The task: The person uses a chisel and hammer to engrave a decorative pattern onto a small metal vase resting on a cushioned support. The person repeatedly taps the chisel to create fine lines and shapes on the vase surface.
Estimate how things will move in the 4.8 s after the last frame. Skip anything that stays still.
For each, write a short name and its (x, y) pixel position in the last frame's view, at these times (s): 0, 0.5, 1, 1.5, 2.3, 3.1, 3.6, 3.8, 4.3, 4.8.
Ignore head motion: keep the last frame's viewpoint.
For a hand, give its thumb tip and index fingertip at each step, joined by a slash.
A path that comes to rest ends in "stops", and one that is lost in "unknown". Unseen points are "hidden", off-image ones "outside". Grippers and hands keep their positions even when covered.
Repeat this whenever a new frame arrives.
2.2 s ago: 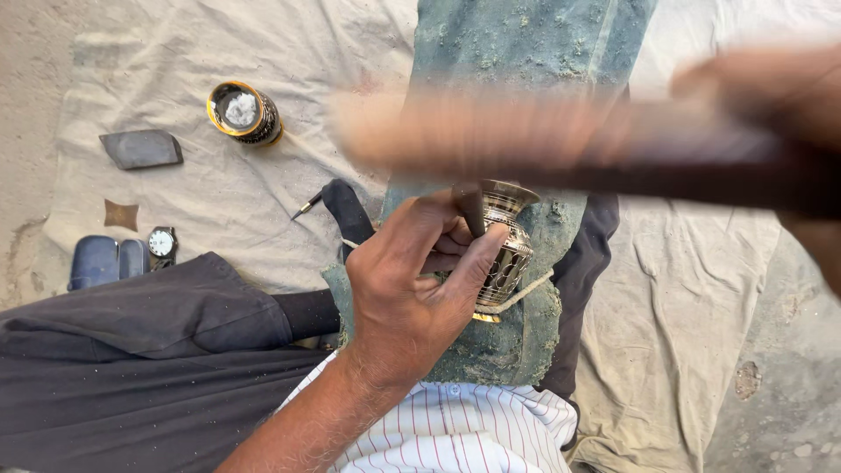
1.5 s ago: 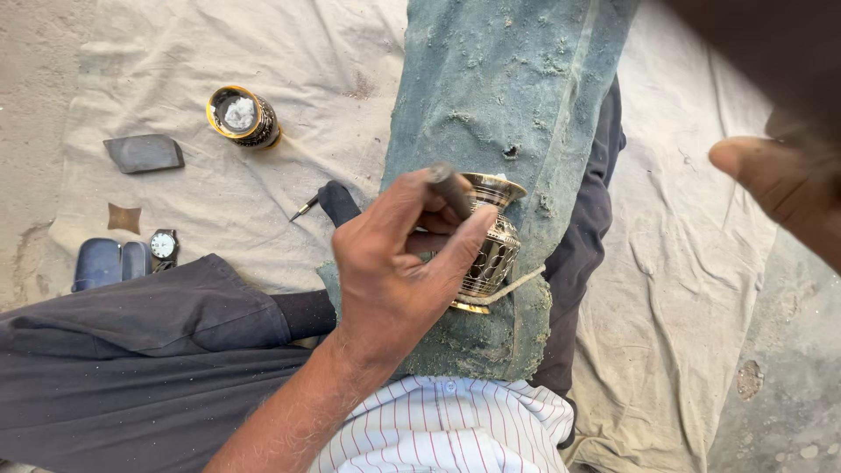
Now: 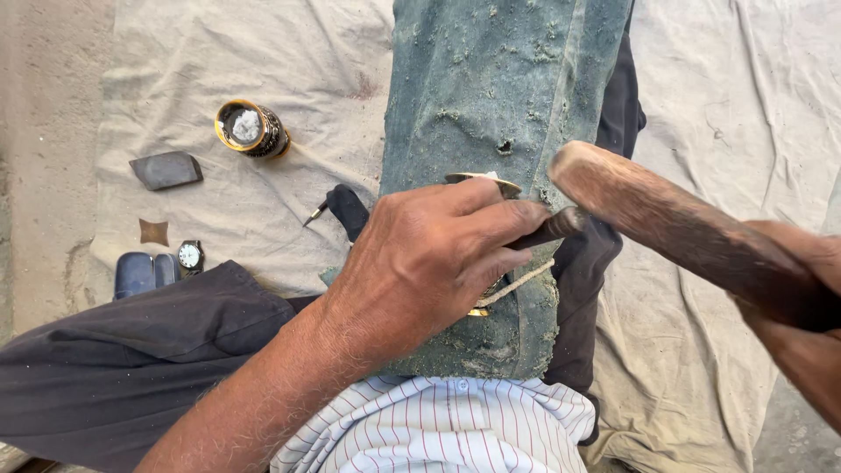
dark metal chisel: (536, 234) (557, 247) (532, 257) (503, 218) (509, 209) (514, 194) (504, 243) (418, 313) (392, 371) (461, 275)
wooden mallet stick: (703, 239) (687, 341) (707, 351) (773, 240) (790, 257) (802, 219) (691, 271) (616, 334) (564, 359) (569, 350)
left hand: (522, 265)/(534, 218) (524, 261)/(593, 226) (505, 241)/(571, 246) (492, 244)/(518, 196) (493, 239)/(533, 181) (510, 233)/(520, 173) (505, 276)/(524, 226) (436, 358)/(440, 322) (394, 407)/(397, 364) (454, 304)/(459, 262)
right hand: (720, 289)/(721, 252) (584, 369)/(605, 363) (599, 357)/(624, 356) (675, 319)/(705, 317) (690, 310)/(709, 305) (714, 268)/(733, 247) (641, 332)/(679, 297) (568, 349)/(587, 321) (530, 384)/(550, 359) (533, 362)/(547, 349)

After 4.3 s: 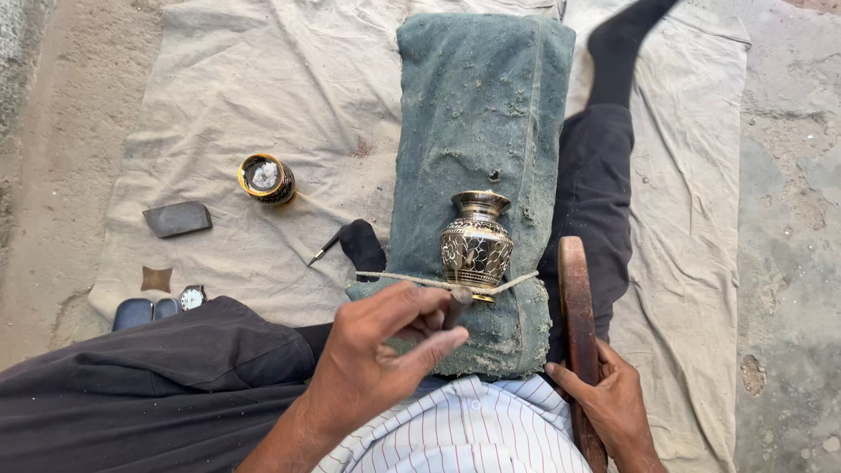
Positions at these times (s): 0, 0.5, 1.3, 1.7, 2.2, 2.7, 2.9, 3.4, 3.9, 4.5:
dark metal chisel: (453, 313) (504, 222) (474, 218) (477, 215) (534, 204) (563, 243) (565, 254) (560, 202) (569, 221) (568, 225)
wooden mallet stick: (580, 342) (581, 338) (697, 200) (578, 123) (692, 162) (642, 296) (628, 320) (647, 302) (648, 295) (681, 294)
left hand: (459, 345)/(456, 306) (501, 248)/(501, 211) (499, 226)/(480, 202) (502, 224)/(481, 206) (534, 221)/(532, 188) (536, 235)/(562, 232) (546, 240)/(564, 240) (544, 222)/(572, 188) (549, 231)/(591, 201) (548, 215)/(581, 212)
right hand: (554, 369)/(566, 346) (550, 353)/(560, 342) (618, 301)/(624, 265) (658, 195)/(640, 144) (660, 242)/(656, 209) (633, 323)/(646, 314) (602, 332)/(619, 325) (584, 334)/(602, 312) (574, 336)/(589, 327) (610, 316)/(629, 309)

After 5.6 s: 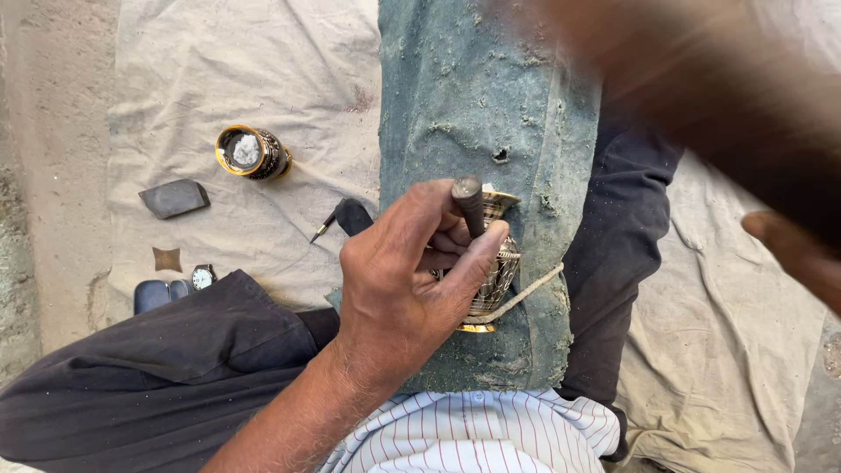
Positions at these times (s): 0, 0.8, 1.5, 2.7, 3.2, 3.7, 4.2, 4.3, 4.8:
dark metal chisel: (473, 215) (536, 220) (574, 274) (469, 204) (514, 215) (511, 212) (506, 283) (533, 305) (562, 337)
wooden mallet stick: (716, 99) (692, 213) (689, 257) (819, 156) (793, 62) (788, 174) (782, 327) (764, 314) (722, 441)
left hand: (500, 234)/(474, 196) (537, 254)/(536, 196) (534, 269)/(582, 255) (487, 232)/(466, 205) (516, 250)/(512, 187) (514, 258)/(520, 189) (513, 316)/(527, 267) (518, 325)/(549, 285) (531, 323)/(581, 315)
right hand: (727, 250)/(754, 233) (720, 284)/(754, 287) (650, 332)/(676, 315) (713, 238)/(739, 204) (760, 258)/(769, 228) (763, 264)/(768, 233) (726, 322)/(757, 271) (662, 372)/(701, 333) (613, 398)/(648, 395)

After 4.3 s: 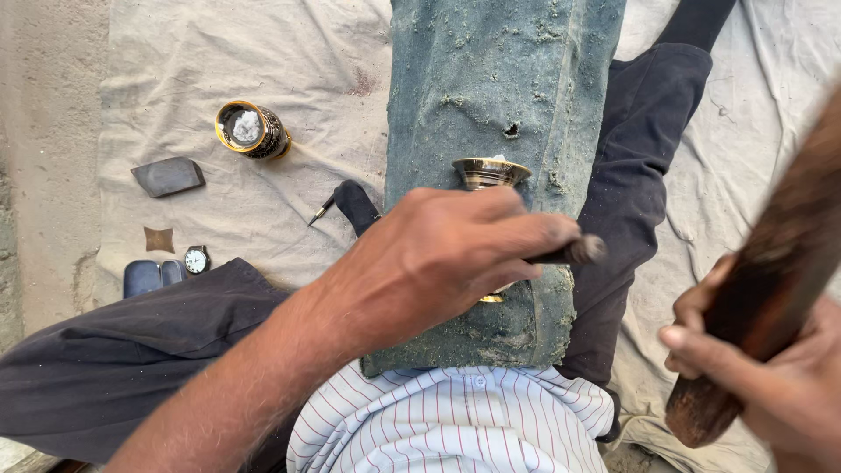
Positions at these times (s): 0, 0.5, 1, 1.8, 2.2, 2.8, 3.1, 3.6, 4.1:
dark metal chisel: (552, 254) (578, 290) (553, 258) (540, 251) (541, 209) (524, 231) (564, 285) (563, 296) (555, 313)
wooden mallet stick: (769, 276) (727, 400) (714, 276) (781, 240) (748, 312) (735, 357) (726, 368) (736, 407) (668, 385)
left hand: (535, 275)/(570, 232) (547, 275)/(597, 268) (529, 280)/(556, 239) (537, 265)/(549, 223) (535, 249)/(557, 186) (518, 269)/(539, 206) (539, 275)/(574, 265) (535, 279)/(594, 280) (549, 295)/(556, 305)
right hand: (668, 337)/(706, 299) (618, 364)/(653, 359) (707, 354)/(719, 349) (743, 311)/(779, 304) (653, 352)/(666, 340) (664, 388)/(684, 319) (602, 389)/(639, 367) (607, 391)/(630, 395) (599, 392)/(625, 390)

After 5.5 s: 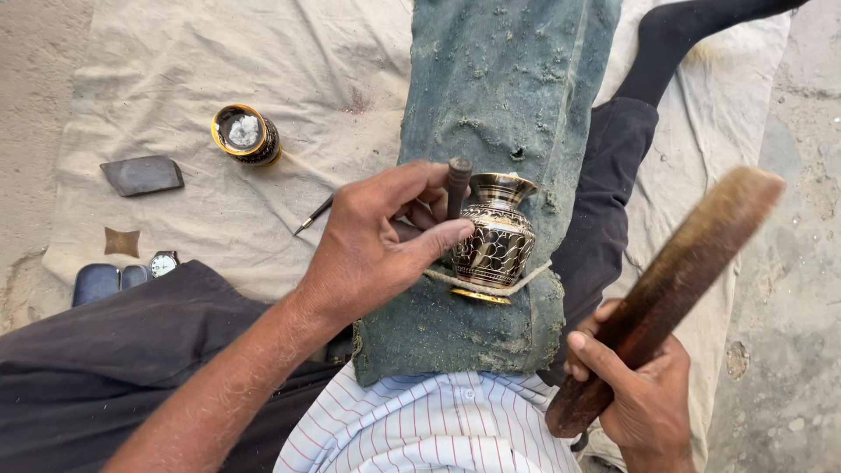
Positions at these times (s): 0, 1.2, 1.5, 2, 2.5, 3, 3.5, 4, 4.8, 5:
dark metal chisel: (455, 197) (441, 210) (449, 221) (445, 200) (437, 205) (425, 212) (417, 210) (426, 213) (477, 187) (457, 220)
wooden mallet stick: (664, 300) (579, 259) (562, 240) (556, 233) (567, 270) (572, 276) (583, 284) (549, 276) (606, 271) (566, 264)
left hand: (467, 233)/(462, 181) (449, 242)/(441, 196) (448, 240)/(440, 200) (456, 228)/(449, 183) (448, 235)/(445, 198) (437, 240)/(435, 202) (431, 237)/(431, 205) (442, 240)/(437, 207) (477, 221)/(478, 176) (464, 249)/(454, 203)
right hand: (581, 341)/(599, 316) (516, 299)/(537, 269) (511, 293)/(529, 268) (506, 285)/(523, 242) (511, 300)/(531, 270) (514, 311)/(535, 278) (520, 311)/(549, 278) (494, 312)/(523, 259) (560, 312)/(576, 256) (524, 302)/(540, 240)

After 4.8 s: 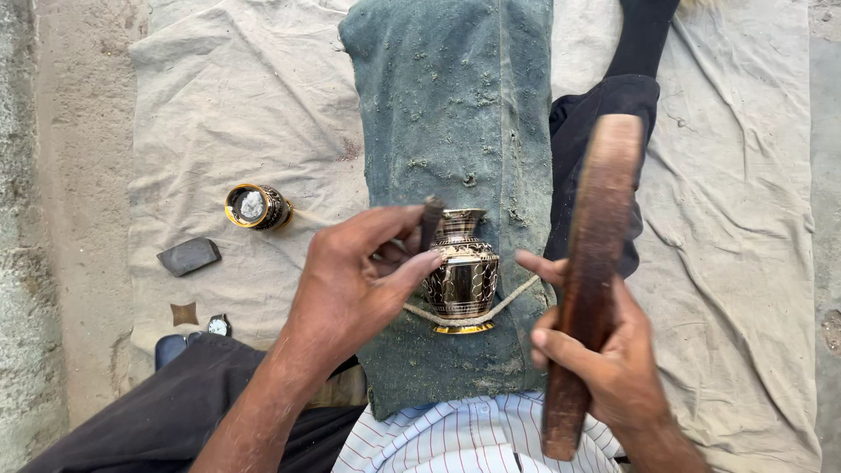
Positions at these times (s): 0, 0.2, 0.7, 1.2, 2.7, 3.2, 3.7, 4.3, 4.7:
dark metal chisel: (427, 229) (420, 261) (449, 236) (535, 216) (509, 256) (521, 296) (484, 232) (506, 225) (536, 238)
wooden mallet stick: (591, 282) (544, 283) (595, 298) (679, 249) (656, 219) (753, 306) (684, 282) (752, 233) (730, 202)
engraved black and gold vase: (461, 272) (459, 272) (465, 297) stops
left hand: (433, 261)/(428, 218) (430, 289)/(417, 245) (461, 270)/(455, 226) (531, 243)/(548, 189) (497, 288)/(508, 241) (491, 319)/(536, 284) (491, 261)/(496, 209) (510, 256)/(502, 203) (524, 262)/(537, 227)
right hand: (547, 334)/(559, 271) (505, 330)/(515, 261) (560, 319)/(571, 264) (608, 317)/(623, 289) (679, 271)/(672, 236) (667, 296)/(691, 283) (625, 309)/(647, 286) (671, 263)/(697, 226) (651, 294)/(663, 261)

